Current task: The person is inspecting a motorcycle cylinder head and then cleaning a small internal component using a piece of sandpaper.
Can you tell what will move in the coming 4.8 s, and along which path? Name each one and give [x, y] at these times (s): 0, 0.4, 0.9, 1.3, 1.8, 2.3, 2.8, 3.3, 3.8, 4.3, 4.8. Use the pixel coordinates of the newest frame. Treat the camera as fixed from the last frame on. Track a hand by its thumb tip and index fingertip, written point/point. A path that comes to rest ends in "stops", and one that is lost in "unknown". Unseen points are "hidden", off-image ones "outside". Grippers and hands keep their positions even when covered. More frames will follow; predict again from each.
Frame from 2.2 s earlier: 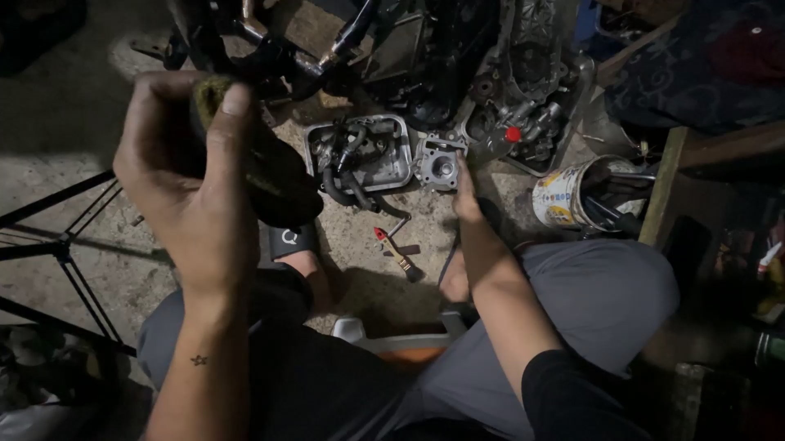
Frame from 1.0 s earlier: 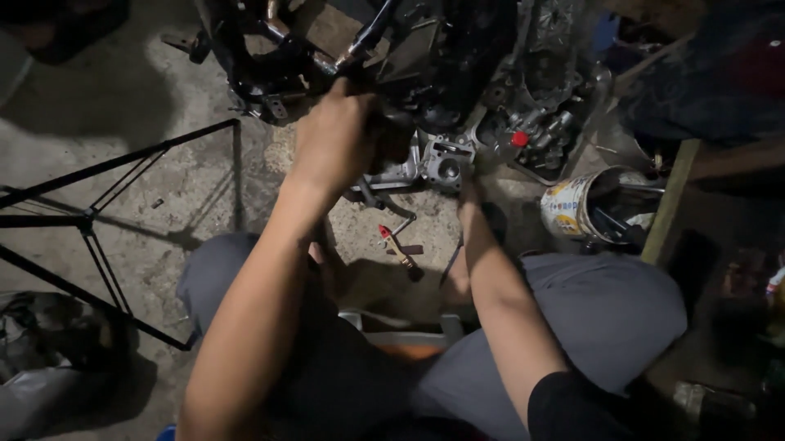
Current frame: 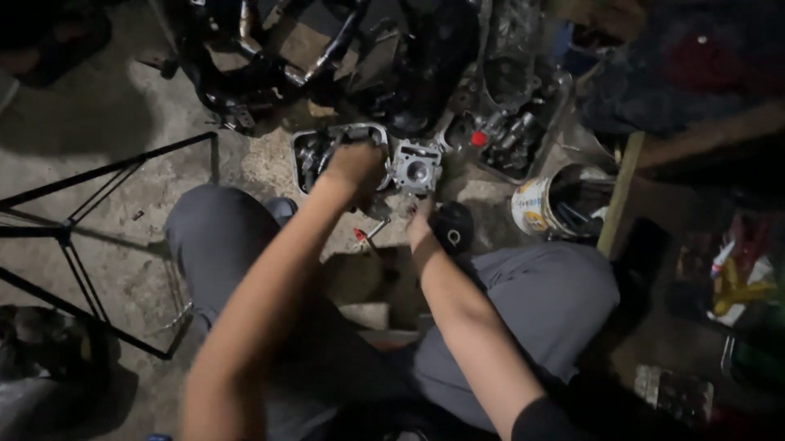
silver motorcycle cylinder head: [417, 168] [423, 168] [425, 175] [432, 173] [432, 175] [398, 171] [375, 201] [375, 221] [376, 227] [384, 223] [383, 222]
left hand: [379, 179]/[375, 176] [349, 166]/[348, 147] [334, 172]/[328, 167] [321, 186]/[316, 172] [296, 161]/[293, 150] [330, 167]/[322, 161] [341, 209]/[327, 182] [337, 214]/[344, 199] [341, 209]/[345, 200] stops
right hand: [434, 178]/[426, 191] [426, 172]/[420, 185] [422, 172]/[420, 189] [427, 175]/[428, 189] [421, 175]/[421, 189] [391, 176]/[393, 181] [368, 219]/[383, 210] [446, 207]/[432, 204] [407, 198]/[400, 195] [419, 194]/[409, 190] [421, 194]/[410, 191]

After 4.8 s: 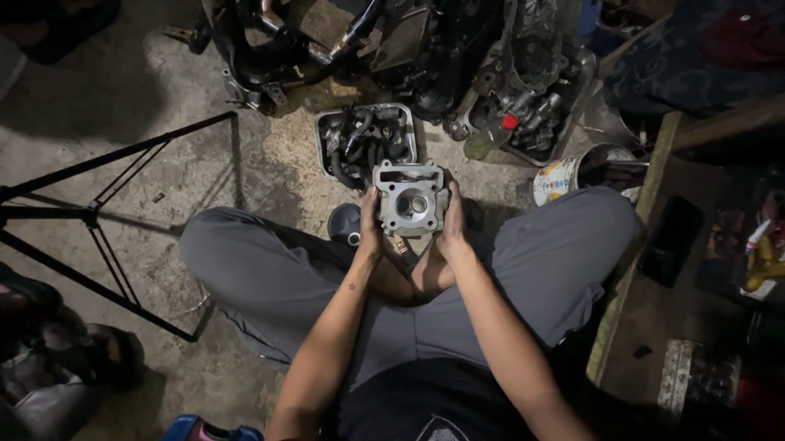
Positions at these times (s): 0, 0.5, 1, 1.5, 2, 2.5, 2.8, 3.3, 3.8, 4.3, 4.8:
silver motorcycle cylinder head: [410, 198] [410, 199] [409, 198] [417, 194] [406, 193] [385, 180] stops
left hand: [372, 179]/[373, 173] [376, 179]/[379, 171] [375, 175]/[375, 169] [420, 203]/[391, 173] [404, 194]/[381, 169] [380, 185]/[369, 169] [385, 184]/[370, 165] [381, 186]/[372, 168] [382, 180]/[367, 163] stops
right hand: [452, 168]/[438, 167] [446, 174]/[435, 174] [446, 171]/[433, 169] [454, 173]/[441, 169] [454, 170]/[443, 171] [408, 200]/[425, 178] [406, 196]/[422, 176] [418, 178]/[416, 183] stops

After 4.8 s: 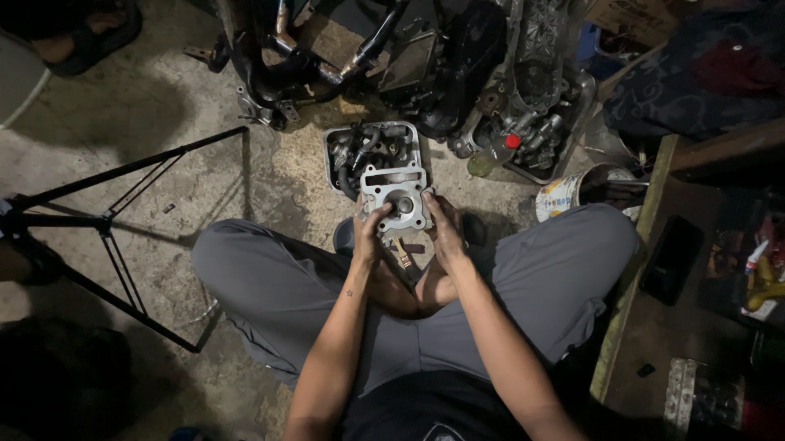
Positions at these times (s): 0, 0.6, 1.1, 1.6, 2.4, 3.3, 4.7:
silver motorcycle cylinder head: [396, 198] [409, 206] [416, 210] [416, 212] [414, 212] [415, 213] [405, 208]
left hand: [391, 195]/[371, 180] [399, 212]/[377, 189] [409, 213]/[391, 187] [396, 207]/[388, 189] [383, 202]/[385, 184] [391, 203]/[390, 187] [379, 194]/[379, 180]
right hand: [423, 190]/[422, 197] [462, 193]/[439, 196] [451, 200]/[445, 194] [451, 195]/[446, 189] [450, 200]/[444, 196] [453, 196]/[446, 191] [444, 192]/[431, 196]

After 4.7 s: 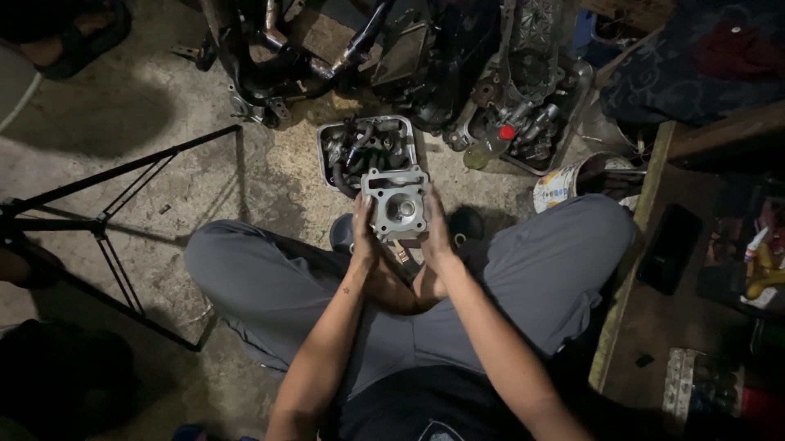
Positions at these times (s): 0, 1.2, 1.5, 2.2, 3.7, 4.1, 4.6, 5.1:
silver motorcycle cylinder head: [397, 203] [421, 191] [422, 191] [422, 191] [433, 189] [452, 203] [460, 206] [417, 214]
left hand: [369, 190]/[370, 175] [383, 193]/[384, 187] [387, 193]/[391, 189] [391, 193]/[394, 192] [411, 196]/[396, 186] [433, 209]/[414, 199] [427, 205]/[416, 192] [399, 212]/[389, 205]
right hand: [437, 186]/[425, 190] [450, 183]/[445, 191] [450, 182]/[453, 189] [447, 182]/[448, 190] [463, 187]/[470, 197] [497, 204]/[497, 217] [501, 215]/[477, 211] [446, 196]/[454, 204]

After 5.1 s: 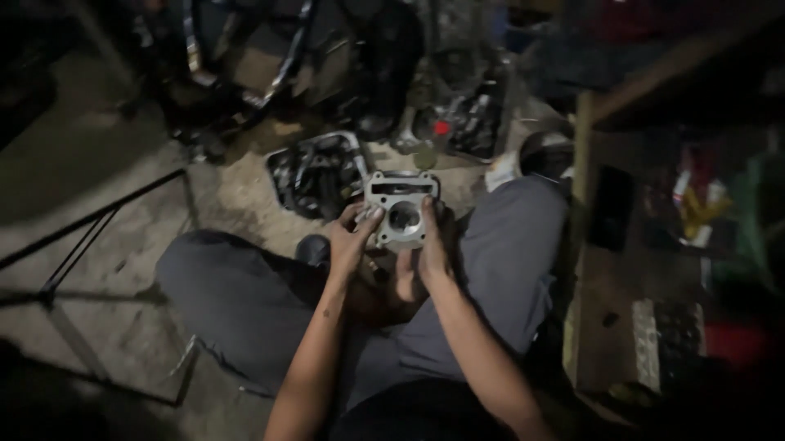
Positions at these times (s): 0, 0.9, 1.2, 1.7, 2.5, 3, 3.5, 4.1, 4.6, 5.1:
silver motorcycle cylinder head: [402, 211] [368, 204] stops
left hand: [384, 211]/[373, 206] [350, 208]/[342, 210] [372, 212]/[346, 205] [359, 205]/[352, 207] [373, 217]/[352, 208] [366, 213]/[347, 210] [360, 209]/[350, 209] [367, 213]/[344, 209] stops
right hand: [427, 188]/[438, 196] [384, 183]/[396, 192] [389, 183]/[404, 187] [387, 180]/[405, 184] [389, 188]/[407, 190] stops

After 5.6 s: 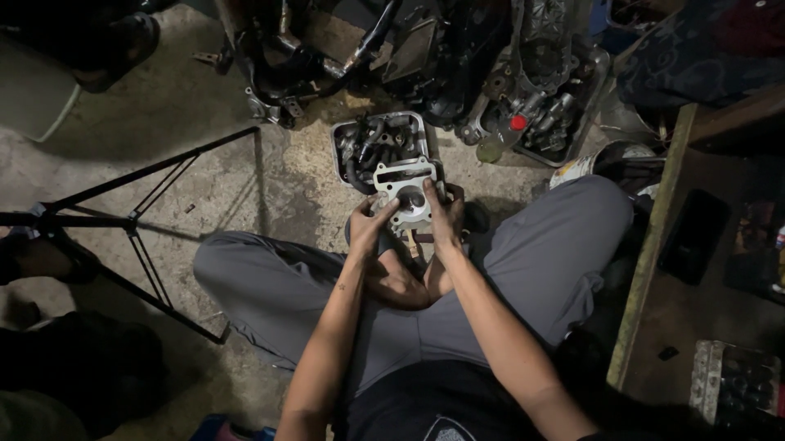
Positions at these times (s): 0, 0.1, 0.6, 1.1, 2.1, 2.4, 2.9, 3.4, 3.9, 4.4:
silver motorcycle cylinder head: [407, 191] [407, 191] [410, 192] [410, 197] [420, 205] [423, 196] [421, 197] [422, 196] [424, 196] [412, 199]
left hand: [397, 200]/[384, 197] [397, 200]/[385, 197] [397, 201]/[385, 194] [412, 214]/[406, 196] [422, 220]/[402, 202] [430, 218]/[380, 181] [419, 210]/[385, 184] [417, 211]/[380, 181] [422, 218]/[401, 183] [428, 220]/[425, 212]
right hand: [428, 177]/[444, 183] [427, 177]/[442, 183] [426, 178]/[436, 187] [418, 179]/[422, 189] [427, 190]/[437, 194] [435, 188]/[441, 194] [429, 186]/[441, 191] [430, 186]/[439, 190] [433, 185]/[442, 189] [428, 196]/[435, 199]

